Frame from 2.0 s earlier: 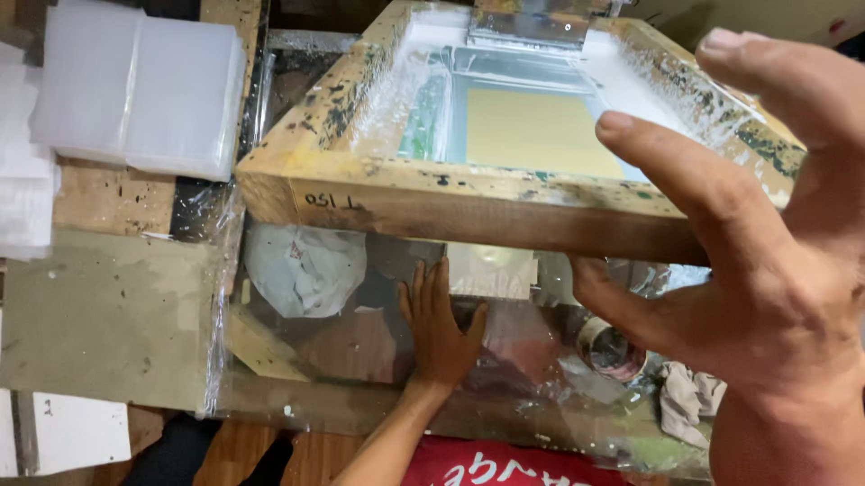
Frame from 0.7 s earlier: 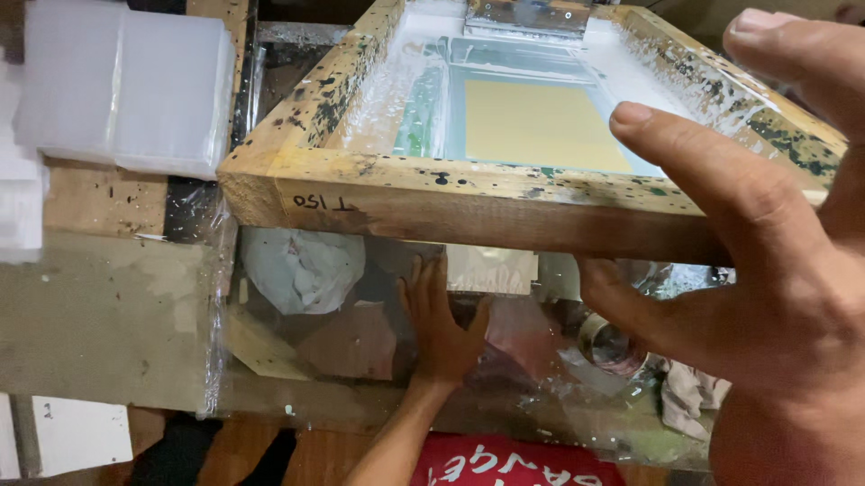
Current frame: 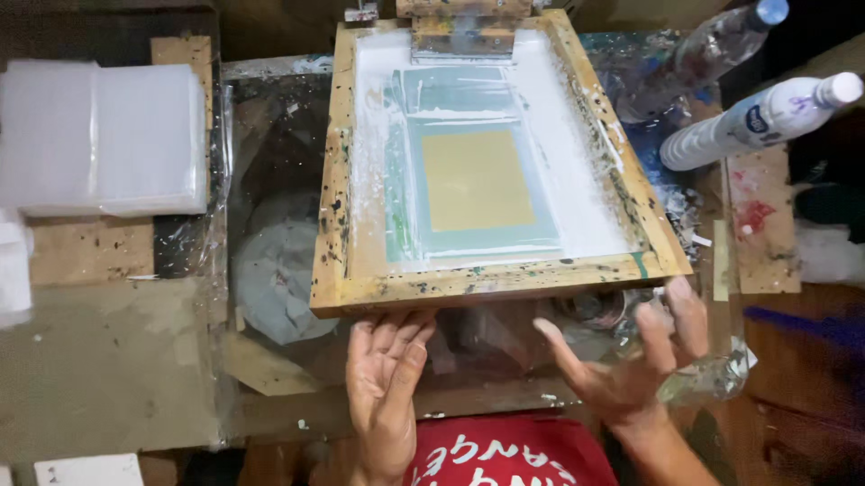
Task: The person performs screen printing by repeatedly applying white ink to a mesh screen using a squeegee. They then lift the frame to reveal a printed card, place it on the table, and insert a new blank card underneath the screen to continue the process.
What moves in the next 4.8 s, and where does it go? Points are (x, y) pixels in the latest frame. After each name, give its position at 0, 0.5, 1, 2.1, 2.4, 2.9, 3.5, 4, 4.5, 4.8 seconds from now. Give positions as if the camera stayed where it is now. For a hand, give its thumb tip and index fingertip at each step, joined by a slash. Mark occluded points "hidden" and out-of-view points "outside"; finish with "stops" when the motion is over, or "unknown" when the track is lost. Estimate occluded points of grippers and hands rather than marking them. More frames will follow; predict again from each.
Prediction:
wooden screen printing frame: (473, 162) (470, 186) (470, 187) (474, 194) (477, 194) (474, 191) stops
wooden-handled squeegee: (464, 20) (464, 20) (447, 14) (456, 44) (448, 55) (450, 22) (467, 29) stops
clear plastic bottle with blue cap: (703, 57) (703, 57) (703, 57) (703, 57) (703, 57) (703, 57) (703, 57) (688, 43) (577, 95) (578, 97)
left hand: (415, 354)/(397, 313) (422, 374)/(403, 358) (429, 349)/(413, 363) (440, 349)/(417, 331) (441, 346)/(420, 331) (442, 350)/(419, 331) (431, 354)/(418, 340) (435, 350)/(419, 341) (439, 345)/(423, 332) (439, 344)/(426, 329)
right hand: (546, 323)/(642, 317) (627, 302)/(665, 268) (493, 77)/(495, 13) (484, 70)/(467, 47) (479, 76)/(466, 52) (477, 43)/outside (623, 141)/(677, 102) (658, 69)/(731, 64) (581, 120)/(558, 65) (579, 93)/(549, 64)

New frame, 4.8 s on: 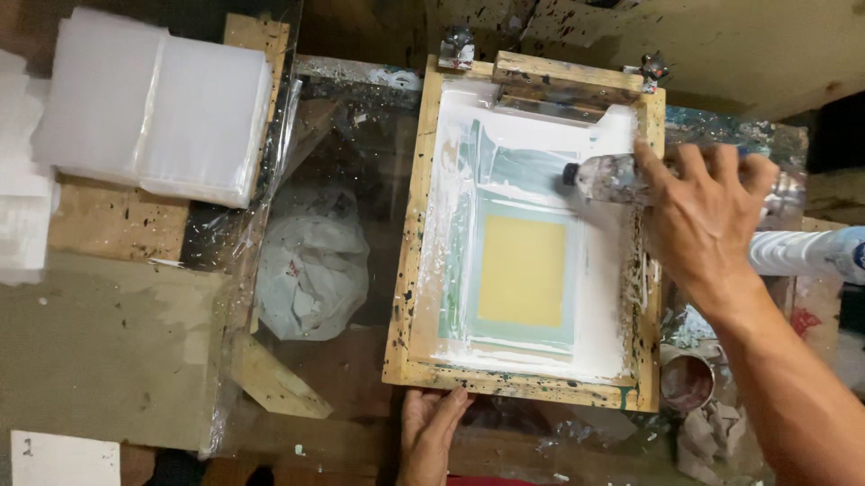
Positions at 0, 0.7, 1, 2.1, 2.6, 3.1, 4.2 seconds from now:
wooden-handled squeegee: (565, 81) (565, 81) (565, 81) (565, 81) (565, 81) (561, 96) (580, 118)
clear plastic bottle with blue cap: (676, 184) (714, 197) (734, 216) (780, 157) (774, 165) stops
left hand: (460, 400)/(445, 375) (458, 398)/(444, 379) (452, 400)/(439, 401) (441, 392)/(424, 373) (446, 385)/(436, 386) (447, 390)/(436, 379) (456, 385)/(439, 373)
right hand: (674, 176)/(648, 138) (702, 194)/(682, 154) (733, 211)/(703, 171) (730, 167)/(831, 154) (726, 223)/(794, 194) (571, 125)/(585, 105) (587, 136)/(597, 120)

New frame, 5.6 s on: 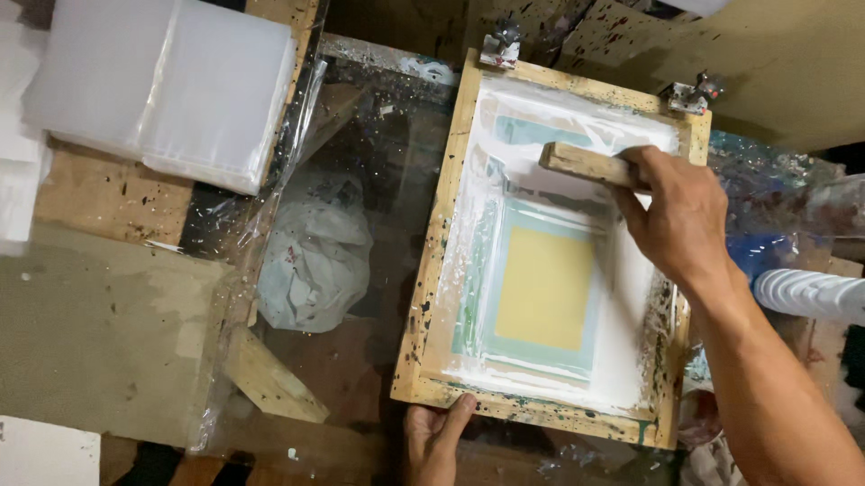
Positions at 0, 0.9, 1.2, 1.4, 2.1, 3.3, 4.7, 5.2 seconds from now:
wooden-handled squeegee: (604, 169) (587, 145) (598, 199) (580, 191) (541, 389) (539, 272) (591, 218) (536, 348)
left hand: (467, 406)/(452, 389) (462, 403)/(451, 395) (465, 403)/(460, 404) (463, 404)/(458, 406) (465, 411)/(457, 406) (465, 406)/(457, 404) (467, 409)/(458, 392) (463, 399)/(455, 395)
right hand: (615, 190)/(630, 167) (596, 172)/(613, 155) (614, 224)/(622, 203) (582, 213)/(598, 200) (571, 404)/(563, 373) (539, 298)/(546, 246) (587, 260)/(603, 188) (553, 371)/(533, 320)

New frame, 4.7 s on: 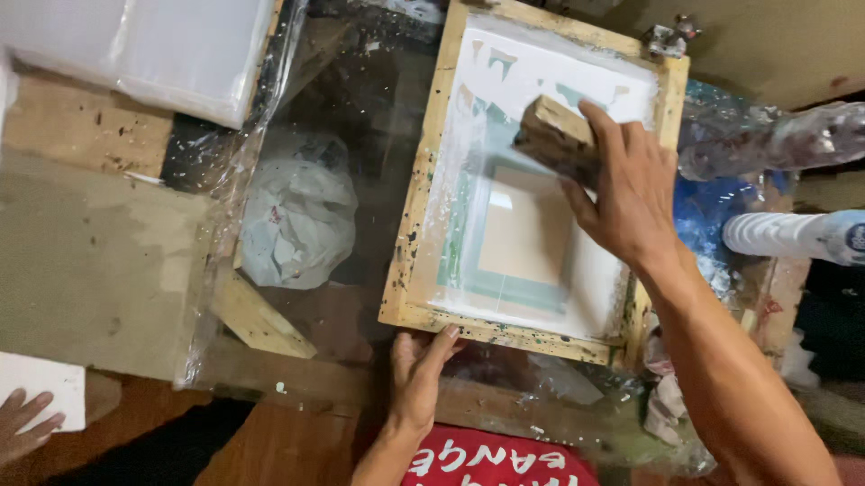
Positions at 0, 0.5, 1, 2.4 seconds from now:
wooden-handled squeegee: (574, 142) (520, 275) (531, 198) (519, 244)
left hand: (454, 339)/(445, 326) (449, 332)/(442, 331) (454, 338)/(435, 342) (462, 334)/(445, 333)
right hand: (570, 189)/(587, 112) (536, 299)/(517, 250) (535, 219)/(534, 177) (527, 273)/(519, 227)

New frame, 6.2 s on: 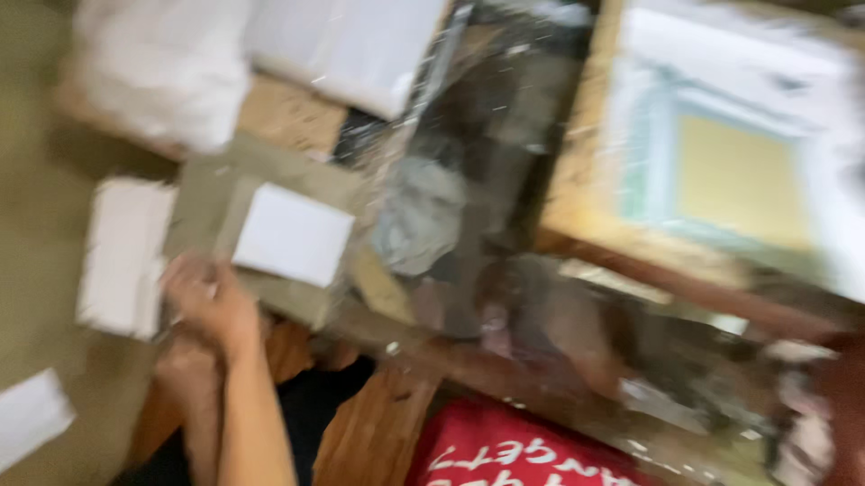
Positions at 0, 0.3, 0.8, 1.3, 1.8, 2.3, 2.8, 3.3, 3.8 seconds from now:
wooden screen printing frame: hidden (689, 177) (655, 198) (644, 188) (650, 189) (642, 190) (642, 193) (638, 199) (638, 199)
wooden-handled squeegee: hidden (731, 286) (676, 133) (619, 298) (646, 196) (628, 255) (613, 259) (643, 155) (613, 266)
left hand: (223, 268)/(204, 267) (543, 379)/(498, 331) (553, 365)/(526, 352) (548, 355)/(517, 354) (553, 356)/(524, 351) (543, 334)/(530, 332) (544, 333)/(534, 330) (548, 336)/(534, 332) (551, 333)/(536, 328)

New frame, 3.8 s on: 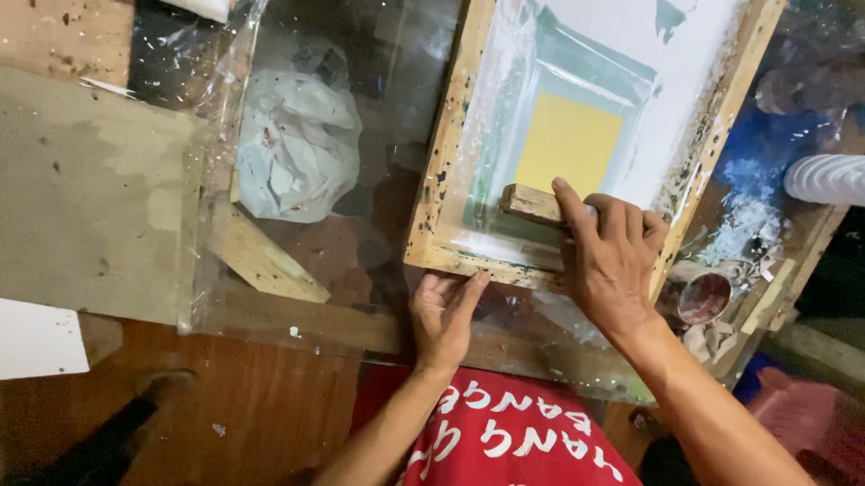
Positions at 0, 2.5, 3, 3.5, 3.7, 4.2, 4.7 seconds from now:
wooden screen printing frame: (584, 121) hidden hidden hidden (712, 94) (607, 112) (612, 114)
wooden-handled squeegee: (558, 209) hidden hidden hidden (784, 241) outside (580, 219)
white card: hidden (556, 178) (476, 167) (102, 222) stops
left hand: (489, 284)/(471, 277) (516, 86)/(518, 96) (373, 116)/(359, 89) outside (370, 306)/(325, 256) (491, 322)/(461, 300) (496, 317)/(472, 305)

